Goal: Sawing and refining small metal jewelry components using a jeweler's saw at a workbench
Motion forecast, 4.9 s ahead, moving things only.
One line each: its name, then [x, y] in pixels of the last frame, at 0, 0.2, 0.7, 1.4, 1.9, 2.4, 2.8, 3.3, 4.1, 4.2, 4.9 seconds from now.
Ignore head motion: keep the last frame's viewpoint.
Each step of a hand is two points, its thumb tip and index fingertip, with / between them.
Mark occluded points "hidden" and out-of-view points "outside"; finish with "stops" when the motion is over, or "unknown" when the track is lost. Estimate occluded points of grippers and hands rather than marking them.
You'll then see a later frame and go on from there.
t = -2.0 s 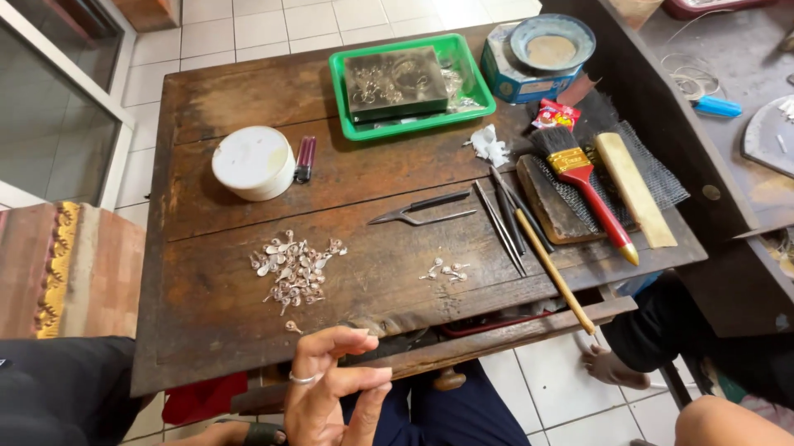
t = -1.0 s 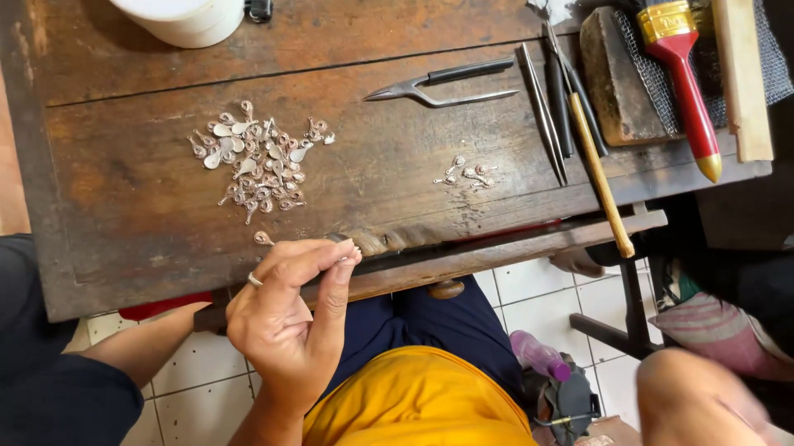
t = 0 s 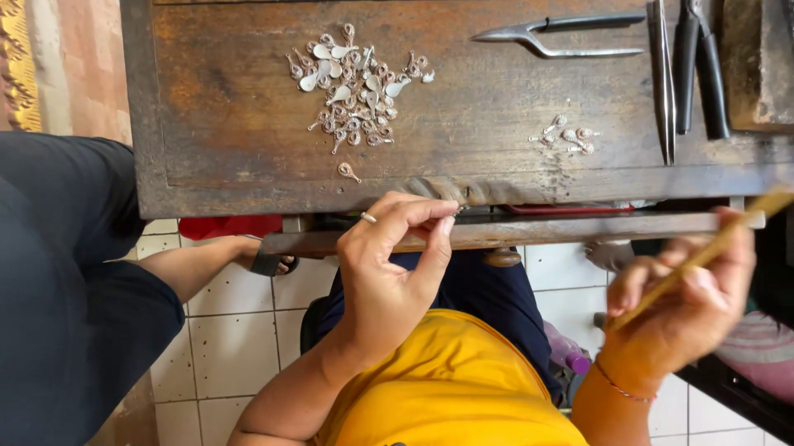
needle file with wooden handle: [720, 245] [616, 231] [561, 256] [488, 269] [489, 255] [490, 237] [526, 224] [522, 214] [510, 241] [499, 252] [472, 248]
small silver jewelry component: [458, 209] [455, 214] [460, 200] [452, 202] [457, 204] [457, 201] [481, 224] [486, 234] [459, 212] [456, 209] [457, 205]
left hand: [443, 217]/[453, 212] [448, 226]/[445, 222] [452, 213]/[452, 207] [444, 209]/[454, 215] [444, 209]/[448, 236] [445, 210]/[447, 237] [471, 230]/[477, 235] [480, 240]/[484, 237] [454, 217]/[456, 225] [454, 217]/[456, 226] [451, 208]/[453, 233]
right hand: [684, 269]/[718, 219] [601, 276]/[597, 237] [560, 284]/[553, 255] [493, 295]/[494, 262] [499, 281]/[492, 250] [496, 261]/[489, 234] [498, 244]/[507, 215] [498, 235]/[494, 231] [502, 270]/[524, 219] [505, 276]/[505, 233] [477, 264]/[469, 227]

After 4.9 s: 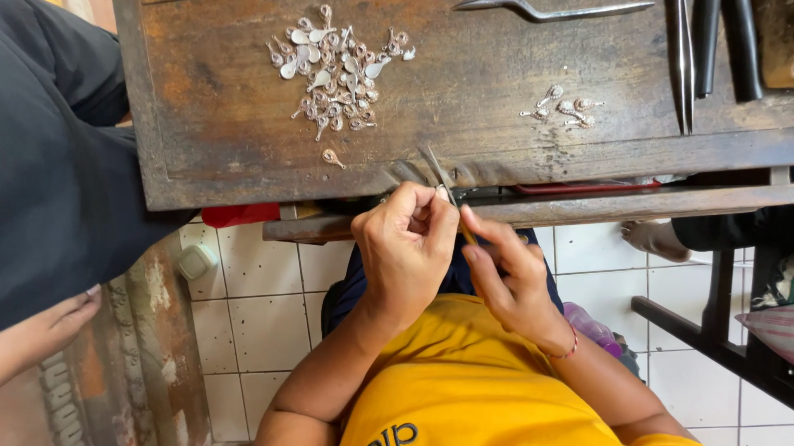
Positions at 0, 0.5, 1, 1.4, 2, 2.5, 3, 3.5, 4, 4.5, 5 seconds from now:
needle file with wooden handle: [469, 233] [475, 223] [482, 227] [474, 212] [500, 181] [493, 249] [491, 249] [506, 248] [476, 182] [482, 195] [479, 242]
small silver jewelry component: [442, 190] [441, 189] [441, 192] [443, 194] [457, 210] [438, 190] [442, 189] [443, 189] [447, 199] [448, 212] [436, 190]
left hand: [436, 193]/[438, 218] [435, 193]/[436, 220] [436, 200]/[432, 220] [439, 207]/[432, 216] [452, 217]/[453, 235] [438, 198]/[436, 217] [438, 198]/[429, 218] [436, 199]/[426, 217] [438, 214]/[427, 227] [448, 225]/[450, 224] [434, 199]/[439, 206]
right hand: [473, 249]/[463, 212] [468, 238]/[454, 200] [489, 256]/[474, 214] [479, 246]/[469, 187] [474, 209]/[468, 195] [508, 267]/[493, 234] [497, 268]/[485, 234] [514, 268]/[493, 232] [466, 214]/[459, 184] [463, 216]/[457, 210] [486, 263]/[475, 223]

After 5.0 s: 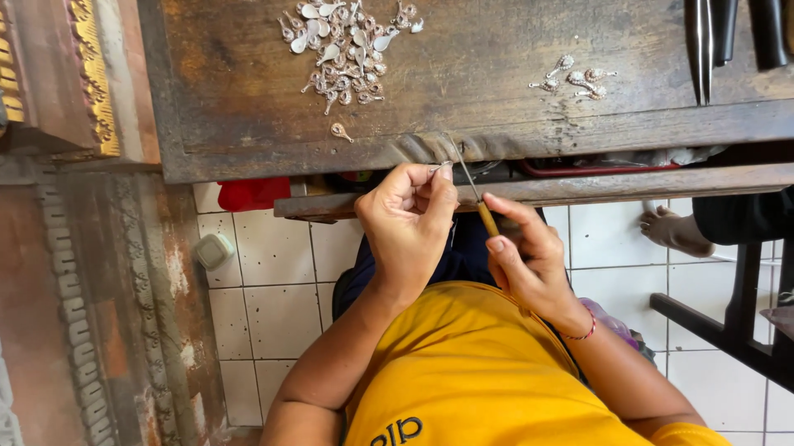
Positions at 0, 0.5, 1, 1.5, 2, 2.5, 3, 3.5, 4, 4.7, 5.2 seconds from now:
needle file with wooden handle: [488, 219] [476, 213] [477, 192] [479, 191] [489, 203] [487, 206] [506, 222] [483, 213] [496, 233] [520, 173] [541, 200]
small silver jewelry component: [444, 165] [443, 167] [444, 164] [442, 164] [447, 166] [447, 166] [444, 164] [442, 167] [447, 166] [462, 181] [491, 187]
left hand: [442, 174]/[447, 181] [441, 174]/[448, 179] [438, 171]/[445, 185] [438, 173]/[441, 188] [441, 176]/[445, 188] [442, 176]/[439, 187] [438, 176]/[440, 189] [439, 177]/[441, 190] [437, 177]/[437, 195] [458, 188]/[464, 192] [481, 200]/[487, 189]
right hand: [494, 240]/[484, 200] [481, 231]/[473, 196] [471, 213]/[460, 171] [473, 213]/[456, 175] [485, 222]/[466, 183] [482, 227]/[465, 189] [507, 241]/[497, 197] [483, 235]/[463, 199] [497, 265]/[487, 220] [486, 193]/[485, 173] [499, 200]/[502, 193]

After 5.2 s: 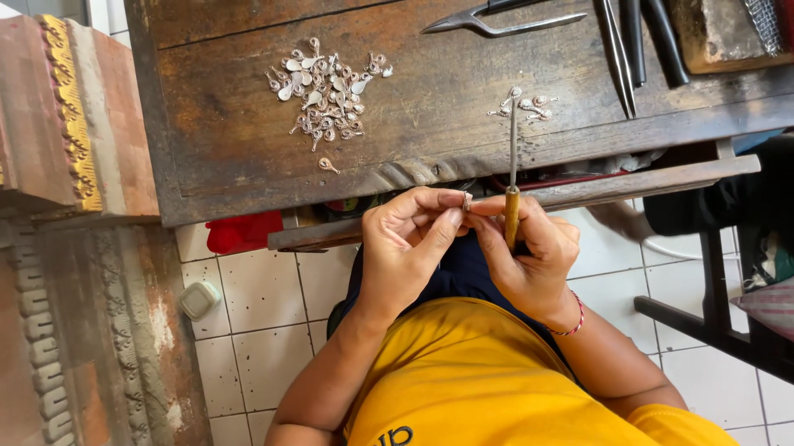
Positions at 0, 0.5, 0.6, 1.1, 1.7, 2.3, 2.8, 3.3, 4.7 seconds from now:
needle file with wooden handle: [511, 208] [503, 212] [503, 215] [563, 163] [546, 134] [550, 121] [543, 111] [539, 87] [549, 157]
small silver jewelry component: [466, 201] [458, 200] [459, 199] hidden hidden hidden hidden hidden [418, 172]
left hand: [459, 213]/[463, 203] [456, 215]/[454, 208] [459, 212]/[455, 206] [462, 47]/[471, 36] [465, 30]/[467, 42] [451, 15]/[460, 32] [445, 2]/[451, 4] [438, 3]/[449, 12] [414, 178]/[409, 190]
right hand: [475, 211]/[476, 205] [469, 222]/[464, 206] [470, 228]/[464, 208] [516, 194]/[532, 168] [475, 170]/[517, 155] [476, 173]/[520, 133] [474, 167]/[511, 110] [483, 121]/[508, 97] [555, 177]/[522, 136]

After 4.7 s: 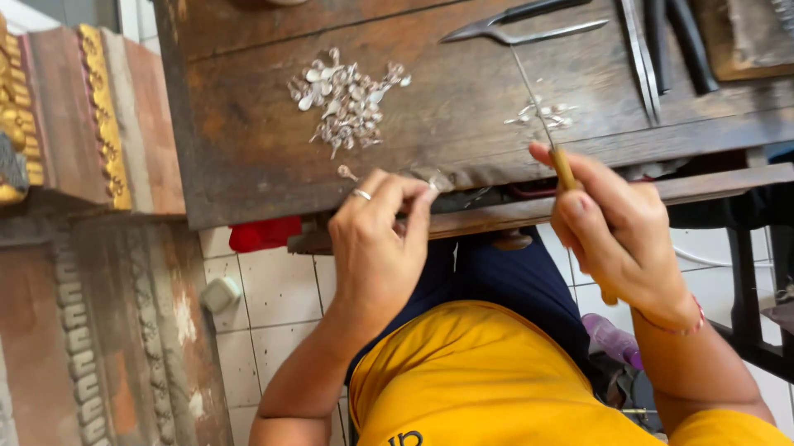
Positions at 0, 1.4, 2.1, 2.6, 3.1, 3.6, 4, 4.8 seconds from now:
needle file with wooden handle: [564, 171] [470, 217] [476, 215] [478, 216] [497, 197] [498, 195] [490, 194] [478, 201]
small silver jewelry component: [432, 183] [442, 194] [445, 190] [445, 190] [451, 198] [462, 226] [456, 231] [435, 205]
left hand: [428, 189]/[423, 202] [436, 198]/[430, 222] [438, 196]/[431, 214] [435, 197]/[432, 212] [447, 207]/[440, 220] [459, 232]/[455, 235] [455, 241]/[457, 246] [432, 209]/[435, 218]
right hand: [571, 192]/[538, 149] [488, 247]/[463, 212] [487, 247]/[469, 206] [488, 248]/[469, 208] [479, 222]/[484, 175] [472, 219]/[474, 222] [461, 218]/[454, 209] [467, 223]/[463, 190]

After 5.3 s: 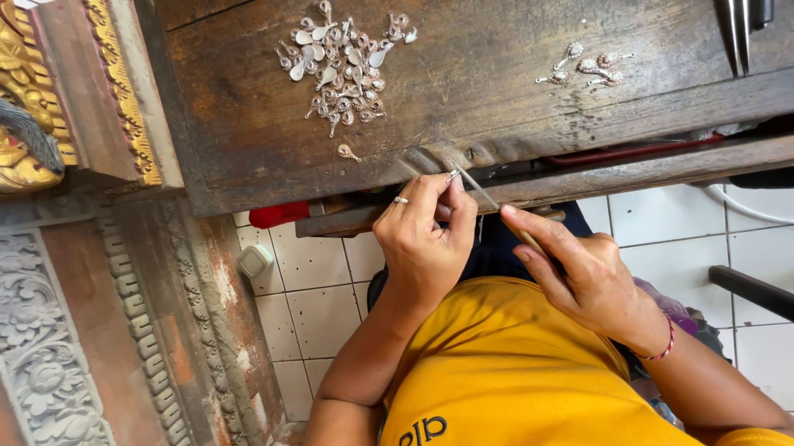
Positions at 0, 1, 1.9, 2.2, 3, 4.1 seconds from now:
needle file with wooden handle: [516, 227] [500, 212] [494, 219] [491, 214] [495, 209] [485, 194]
right hand: [523, 256]/[512, 214] [501, 238]/[487, 197] [501, 246]/[489, 207] [501, 240]/[485, 200] [509, 239]/[490, 205] [490, 215]/[466, 177]

